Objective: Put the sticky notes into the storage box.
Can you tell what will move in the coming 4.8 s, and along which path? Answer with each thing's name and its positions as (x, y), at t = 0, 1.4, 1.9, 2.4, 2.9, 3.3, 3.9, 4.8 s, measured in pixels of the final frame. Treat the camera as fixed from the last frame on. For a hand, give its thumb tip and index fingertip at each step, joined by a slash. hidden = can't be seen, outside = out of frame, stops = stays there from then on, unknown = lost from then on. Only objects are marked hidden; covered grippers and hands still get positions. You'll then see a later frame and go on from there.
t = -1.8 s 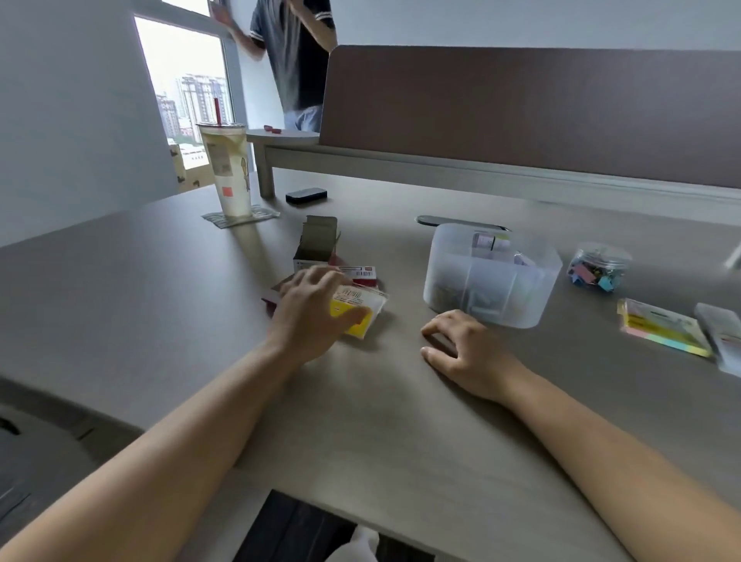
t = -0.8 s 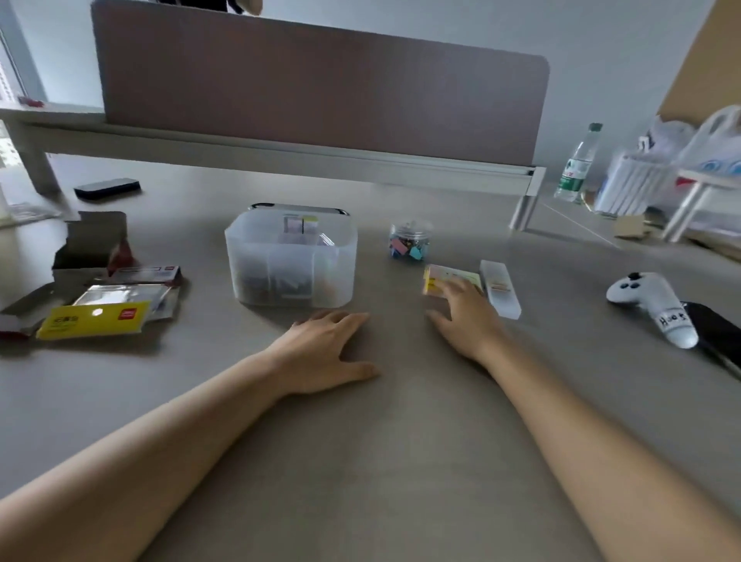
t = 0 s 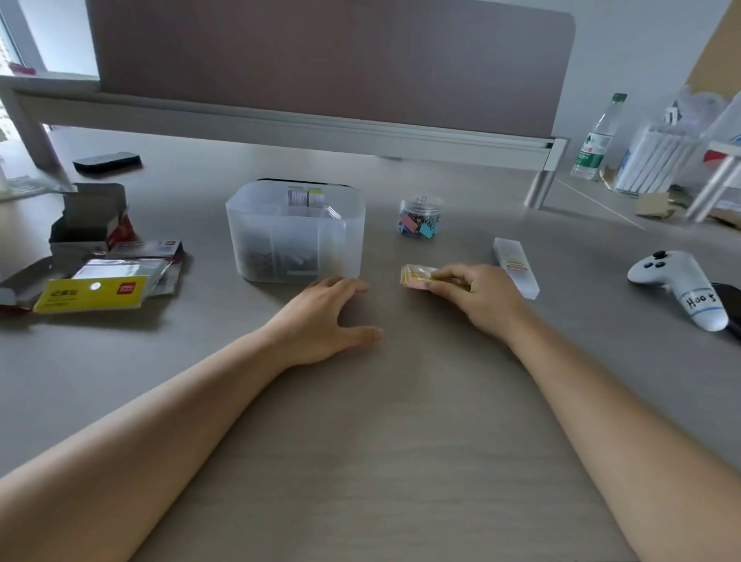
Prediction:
yellow and clear sticky note packet: (431, 278) (352, 292) (336, 301) (338, 292) (331, 287) (326, 275) (245, 245) (196, 200)
left hand: (384, 328)/(373, 278) (354, 268)/(352, 259) (340, 268)/(337, 266) (339, 261)/(330, 259) (325, 258)/(321, 252) (319, 251)/(317, 237) (234, 222)/(228, 210) (186, 175)/(182, 163)
right hand: (426, 278)/(425, 269) (376, 266)/(379, 239) (376, 267)/(371, 267) (354, 270)/(379, 262) (385, 269)/(401, 243) (371, 253)/(359, 252) (279, 207)/(281, 213) (311, 132)/(310, 141)

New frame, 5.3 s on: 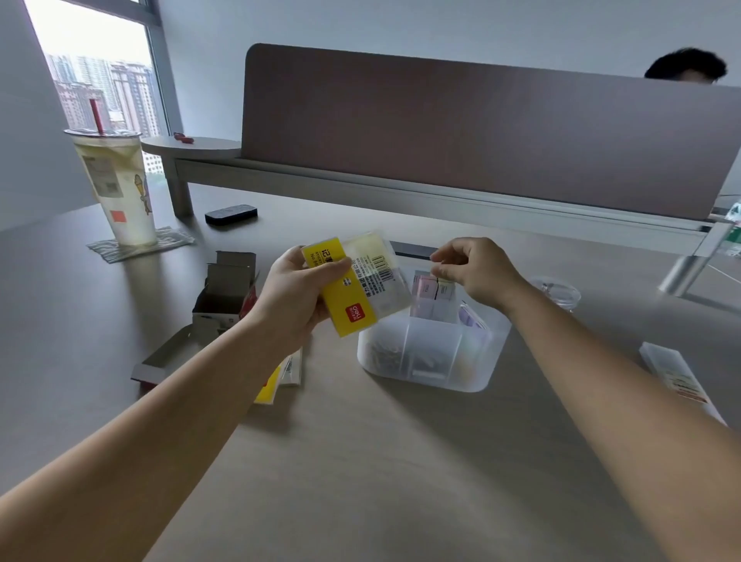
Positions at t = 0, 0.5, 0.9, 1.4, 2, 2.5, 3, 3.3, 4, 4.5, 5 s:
yellow and clear sticky note packet: (358, 282) (376, 266) (369, 267) (368, 262) (338, 261) (342, 263) (341, 266) (344, 269) (252, 350) (270, 361) (262, 367)
blue and green sticky note pads: hidden hidden hidden (413, 256) (445, 253) (443, 274) (442, 278) (435, 293) (447, 294) stops
left hand: (346, 257)/(340, 248) (371, 244)/(363, 240) (361, 246)/(354, 241) (355, 240)/(349, 231) (330, 242)/(322, 235) (331, 243)/(324, 237) (329, 248)/(323, 240) (333, 250)/(327, 242) (240, 322)/(212, 298) (256, 336)/(237, 311) (462, 465)/(452, 400)
right hand: (429, 266)/(428, 260) (412, 263)/(404, 246) (431, 256)/(416, 247) (403, 268)/(406, 272) (461, 223)/(458, 233) (448, 229)/(448, 238) (447, 237)/(450, 248) (427, 268)/(429, 265) (342, 404)/(343, 366) (336, 416)/(336, 376) (521, 432)/(519, 395)

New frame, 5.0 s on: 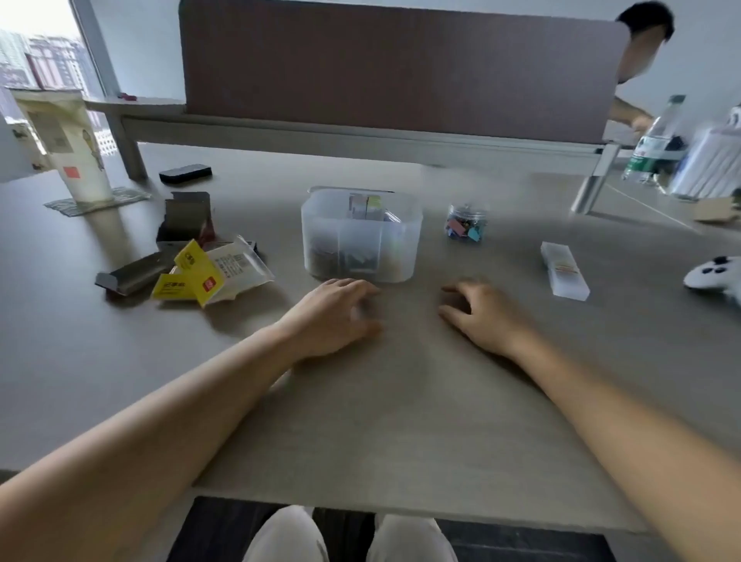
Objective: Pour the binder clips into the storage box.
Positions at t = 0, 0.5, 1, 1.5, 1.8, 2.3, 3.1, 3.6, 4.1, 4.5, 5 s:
clear round plastic jar: (465, 225) (465, 225) (463, 240) (430, 283) (375, 275) (374, 277) (370, 281) (350, 279) (352, 272) (375, 228) (391, 155)
clear round jar lid: (468, 211) (468, 211) (466, 226) (438, 260) (385, 257) (383, 255) (389, 266) (421, 282) (412, 309) stops
colorful binder clips: (464, 229) (464, 229) (459, 247) (425, 294) (373, 287) (370, 287) (362, 291) (349, 286) (351, 278) (374, 235) (390, 161)
left hand: (386, 322)/(381, 284) (404, 321)/(398, 279) (408, 323)/(395, 279) (424, 320)/(402, 262) (400, 310)/(378, 259) (381, 312)/(379, 265) (379, 318)/(374, 257) (354, 312)/(354, 255) (350, 299)/(356, 249) (376, 219)/(385, 196) (390, 147)/(391, 137)
right hand: (436, 303)/(438, 282) (451, 241)/(477, 200) (454, 241)/(482, 217) (413, 285)/(441, 232) (362, 269)/(385, 236) (369, 274)/(380, 225) (358, 288)/(383, 223) (403, 308)/(405, 251) (400, 283)/(401, 266) (406, 207)/(398, 205) (419, 148)/(408, 138)

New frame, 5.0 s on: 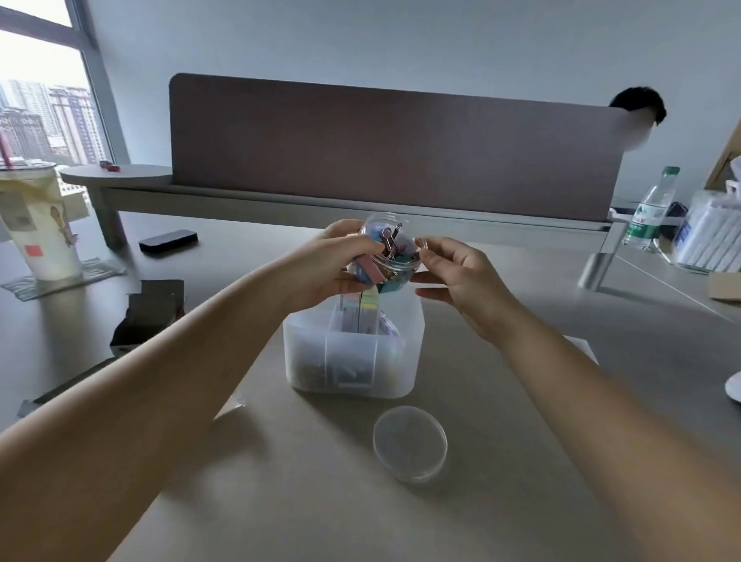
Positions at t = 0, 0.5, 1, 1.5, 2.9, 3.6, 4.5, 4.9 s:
colorful binder clips: (383, 260) (388, 251) (395, 264) (396, 267) (395, 282) (393, 274) (394, 277) (400, 304)
left hand: (383, 246)/(385, 231) (388, 249)/(383, 224) (381, 271)/(386, 229) (384, 277)/(391, 225) (379, 280)/(384, 217) (380, 276)/(378, 219) stops
right hand: (417, 248)/(404, 236) (411, 249)/(401, 236) (398, 285)/(406, 246) (405, 284)/(413, 248) (404, 276)/(418, 251) (417, 275)/(412, 248) (408, 267)/(415, 249) (410, 266)/(416, 247)

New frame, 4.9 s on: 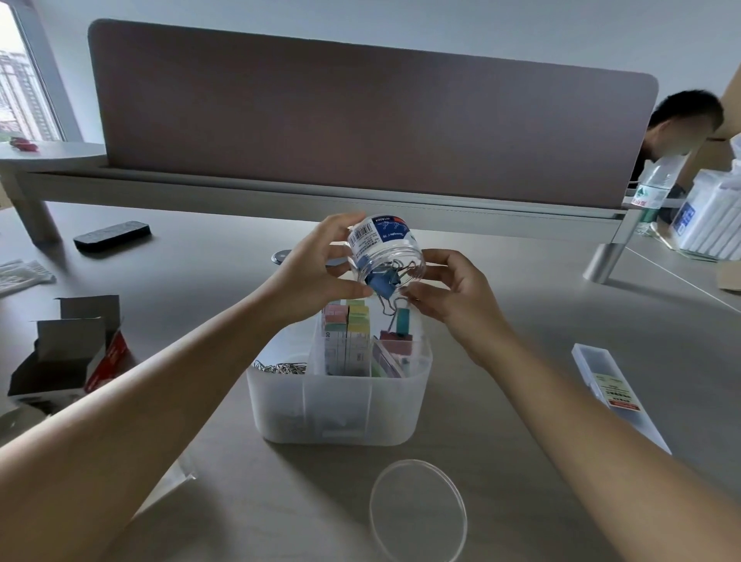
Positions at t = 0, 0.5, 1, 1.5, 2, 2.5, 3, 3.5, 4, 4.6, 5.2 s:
clear round plastic jar: (386, 250) (392, 256) (392, 255) (394, 259) (393, 271) (389, 264) (390, 260) (415, 276) (311, 457) outside (11, 437)
clear round jar lid: (418, 512) (418, 512) (418, 512) (418, 512) (418, 512) (418, 512) (418, 512) (418, 512) (418, 512) (163, 534) (127, 445)
colorful binder clips: (394, 315) (398, 334) stops
left hand: (374, 283)/(368, 217) (375, 295)/(376, 225) (378, 288)/(379, 227) (386, 297)/(374, 240) (380, 300)/(376, 251) (377, 268)/(369, 250) (377, 259)/(370, 244) (410, 346)/(413, 209) (328, 561)/(270, 486) outside outside
right hand: (408, 274)/(416, 249) (414, 272)/(420, 245) (413, 260)/(419, 238) (414, 272)/(419, 242) (407, 286)/(422, 250) (405, 281)/(417, 247) (411, 266)/(413, 246) (471, 225)/(439, 270) (438, 523)/(434, 461) outside/(173, 492) (119, 505)/(147, 407)

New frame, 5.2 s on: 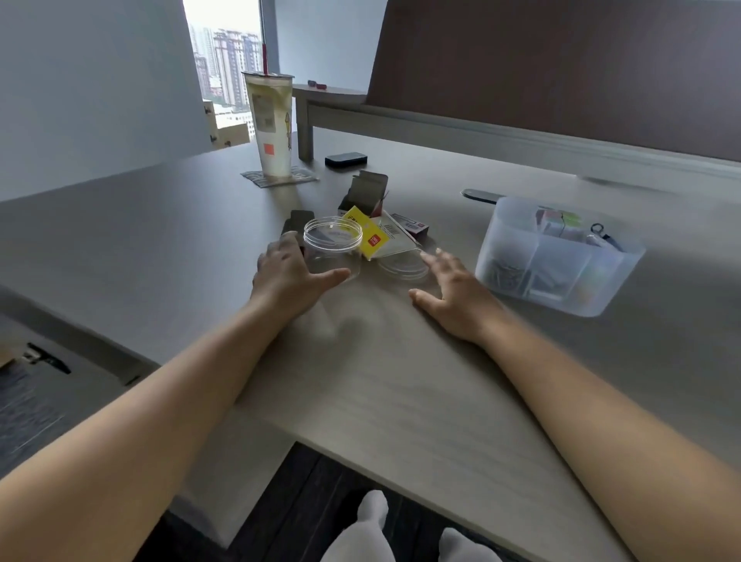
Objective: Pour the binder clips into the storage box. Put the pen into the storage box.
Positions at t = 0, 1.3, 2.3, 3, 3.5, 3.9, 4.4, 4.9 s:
translucent pen case: hidden outside (709, 339) (566, 304) (514, 295) (514, 292) stops
left hand: (346, 267)/(304, 238) (707, 398)/(662, 351) (669, 363)/(630, 286) (560, 301)/(561, 279) (518, 288)/(508, 269) (521, 288)/(513, 272) (524, 284)/(509, 271) (530, 285)/(529, 278)
right hand: (407, 288)/(417, 245) outside outside (596, 328)/(587, 308) (549, 307)/(538, 298) (551, 303)/(544, 301) (546, 301)/(536, 297) (555, 300)/(546, 300)

